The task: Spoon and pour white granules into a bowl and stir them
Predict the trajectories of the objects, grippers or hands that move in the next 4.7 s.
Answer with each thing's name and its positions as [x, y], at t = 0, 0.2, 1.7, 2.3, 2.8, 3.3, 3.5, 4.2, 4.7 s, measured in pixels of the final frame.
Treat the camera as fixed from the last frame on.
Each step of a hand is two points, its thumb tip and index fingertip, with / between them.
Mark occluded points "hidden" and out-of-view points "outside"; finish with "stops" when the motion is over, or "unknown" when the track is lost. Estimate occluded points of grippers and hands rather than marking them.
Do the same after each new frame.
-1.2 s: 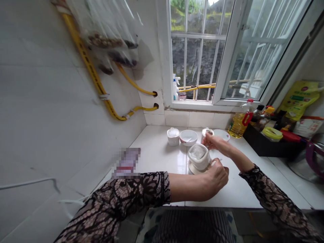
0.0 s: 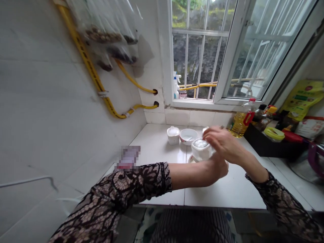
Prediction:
clear seasoning jar with white rim and flip lid: hidden hidden hidden [193, 155] [190, 156] [187, 147] [186, 144] [181, 153] [173, 154]
right hand: [205, 138]/[202, 146] [212, 130]/[205, 141] [226, 149]/[221, 140] [209, 149]/[203, 141] [194, 159]/[191, 145] [190, 150]/[198, 130] [183, 151]/[194, 127] [176, 160]/[193, 142] [173, 166]/[186, 148]

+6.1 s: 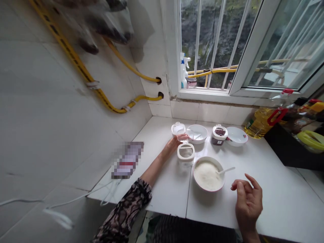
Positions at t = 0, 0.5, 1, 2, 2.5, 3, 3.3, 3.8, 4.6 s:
small white plastic spoon: [226, 170] [226, 170] [226, 170] [226, 170] [226, 170] [226, 170] [226, 170] [224, 168] [217, 168]
left hand: [178, 135]/[186, 136] [182, 163]/[179, 143] [181, 162]/[180, 141] [174, 159]/[175, 142] [176, 171]/[180, 165] [171, 172]/[175, 162] [182, 179]/[191, 174] [189, 181]/[197, 176] [192, 184]/[199, 178]
right hand: [239, 183]/[245, 175] [232, 178]/[240, 168] [217, 190]/[228, 167] [220, 185]/[227, 164] [244, 164]/[242, 166] unknown

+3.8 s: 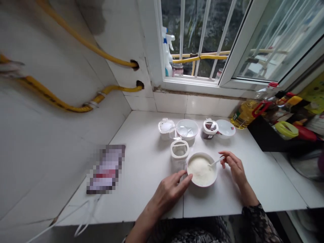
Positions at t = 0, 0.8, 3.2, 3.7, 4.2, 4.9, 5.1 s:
small white plastic spoon: [216, 162] [212, 166] [213, 167] [213, 165] [215, 165] [211, 158] [209, 158]
right hand: [227, 155]/[220, 153] [223, 177]/[214, 173] [223, 175]/[221, 162] [223, 176]/[219, 166] [225, 167]/[218, 167] [216, 151]/[213, 155] [215, 151]/[212, 155]

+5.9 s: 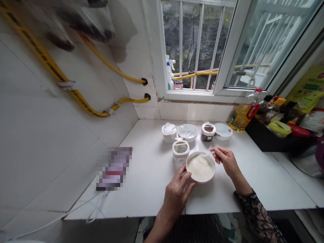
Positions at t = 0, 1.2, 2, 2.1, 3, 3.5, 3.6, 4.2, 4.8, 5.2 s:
small white plastic spoon: [208, 153] [207, 153] [190, 146] [196, 143] [201, 154] [202, 152] [201, 150] [191, 144] [203, 149] [202, 155]
left hand: [191, 181]/[191, 173] [181, 179]/[183, 169] [187, 182]/[193, 173] stops
right hand: [214, 148]/[210, 151] [214, 147]/[211, 149] [199, 144]/[195, 145] [204, 140]/[201, 142] [205, 146]/[205, 149] [206, 145]/[206, 147] [206, 145]/[206, 146] [198, 143]/[195, 144] [211, 143]/[208, 145] [208, 148]/[205, 151]

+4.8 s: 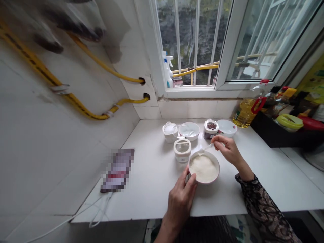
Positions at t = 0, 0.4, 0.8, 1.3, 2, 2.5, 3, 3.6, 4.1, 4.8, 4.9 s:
small white plastic spoon: [206, 148] [205, 154] [208, 151] [203, 146] [190, 147] [208, 151] [207, 150] [207, 152] [199, 143] [206, 148] [207, 150]
right hand: [214, 141]/[211, 144] [211, 147]/[208, 150] [215, 144]/[213, 145] [211, 144]/[209, 143] [201, 146]/[195, 149] [214, 143]/[212, 148] [214, 143]/[212, 146] [213, 145]/[211, 146] [208, 140]/[206, 140] [214, 141]/[212, 144] [214, 143]/[212, 146]

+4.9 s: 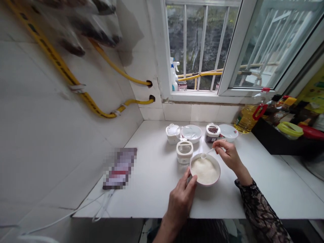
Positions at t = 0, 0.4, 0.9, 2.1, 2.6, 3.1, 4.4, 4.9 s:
small white plastic spoon: [209, 153] [205, 155] [208, 154] [203, 148] [205, 157] [208, 154] [204, 150] [204, 156]
right hand: [215, 146]/[213, 149] [212, 149]/[210, 152] [216, 147]/[214, 150] [212, 144]/[208, 147] [212, 150]/[209, 154] [217, 147]/[214, 149] [213, 145]/[209, 147] [210, 149]/[207, 153]

